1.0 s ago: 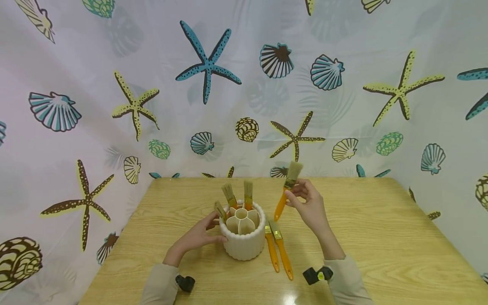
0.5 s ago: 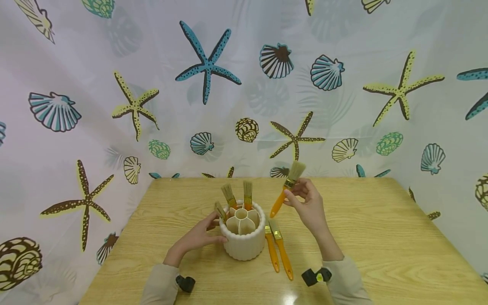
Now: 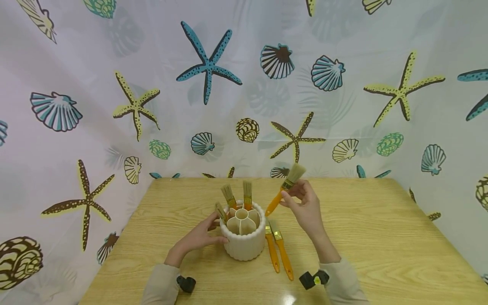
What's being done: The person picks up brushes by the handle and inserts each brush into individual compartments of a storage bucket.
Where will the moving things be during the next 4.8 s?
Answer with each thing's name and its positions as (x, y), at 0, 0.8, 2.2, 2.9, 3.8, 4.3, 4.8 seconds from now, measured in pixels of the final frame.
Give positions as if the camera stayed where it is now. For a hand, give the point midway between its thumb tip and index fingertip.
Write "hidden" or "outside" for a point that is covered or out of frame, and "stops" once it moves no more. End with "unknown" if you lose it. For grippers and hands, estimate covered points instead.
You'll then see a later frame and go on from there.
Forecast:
orange-handled paintbrush: (285, 189) (276, 194) (267, 200) (263, 202) (261, 207) (256, 208) (256, 208)
right hand: (284, 187) (276, 191) (268, 198) (265, 201) (263, 202) (267, 197) (269, 195)

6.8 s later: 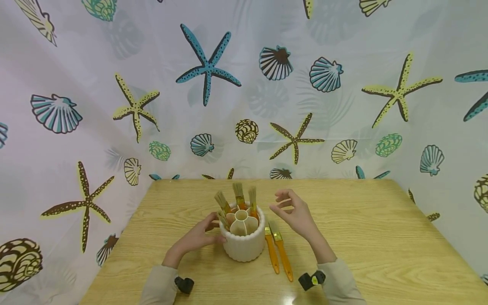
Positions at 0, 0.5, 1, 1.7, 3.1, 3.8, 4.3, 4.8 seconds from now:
right hand: (273, 199) (273, 203) (273, 211) (276, 219) (278, 229) (276, 230) stops

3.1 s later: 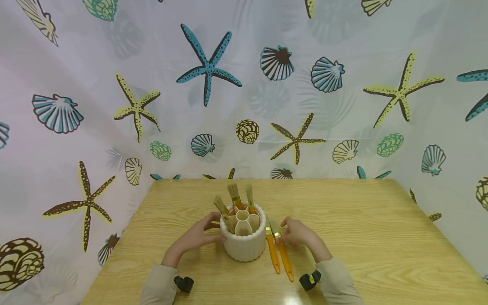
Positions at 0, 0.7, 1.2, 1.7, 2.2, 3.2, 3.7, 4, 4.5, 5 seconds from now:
orange-handled paintbrush: (282, 249) (282, 249) (282, 249) (283, 249) (283, 248) (285, 240) (284, 238) (284, 236) (284, 234) (283, 230)
right hand: (279, 229) (277, 230) (277, 233) (277, 234) (276, 233) (278, 223) (278, 221) (279, 219) (279, 215) (278, 212)

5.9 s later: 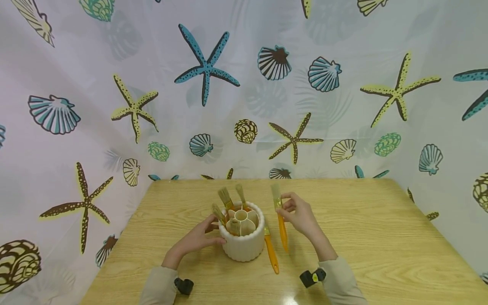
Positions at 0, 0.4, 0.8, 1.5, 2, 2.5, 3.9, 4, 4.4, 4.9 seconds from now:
orange-handled paintbrush: (281, 217) (282, 209) (282, 204) (285, 199) (286, 197) (288, 193) (284, 192) (283, 192) (281, 193) (277, 196)
right hand: (278, 202) (281, 195) (284, 191) (287, 187) (289, 186) (291, 183) (288, 183) (288, 184) (285, 185) (281, 187)

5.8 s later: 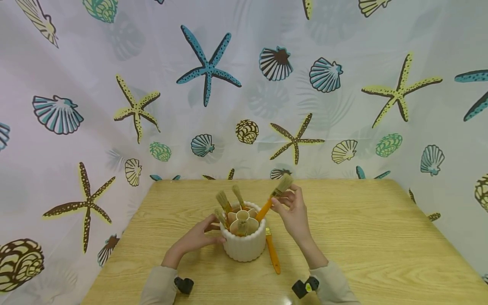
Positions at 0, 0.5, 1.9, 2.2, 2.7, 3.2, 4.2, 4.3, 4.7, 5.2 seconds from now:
orange-handled paintbrush: (273, 198) (271, 200) (266, 203) (265, 204) (258, 207) (258, 205) stops
right hand: (276, 191) (273, 193) (267, 198) (266, 198) (266, 198) (266, 197) (268, 198) (268, 197) (269, 198) (268, 203)

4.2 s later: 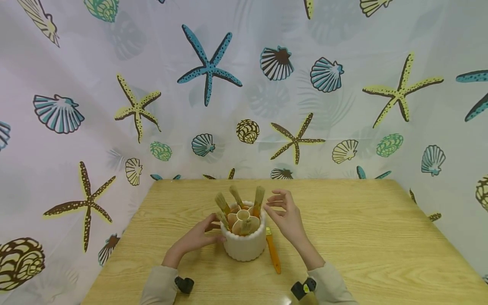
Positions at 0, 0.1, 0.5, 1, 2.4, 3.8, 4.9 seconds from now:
right hand: (268, 197) (269, 197) (269, 198) (268, 203) (268, 214) (268, 227) (271, 230)

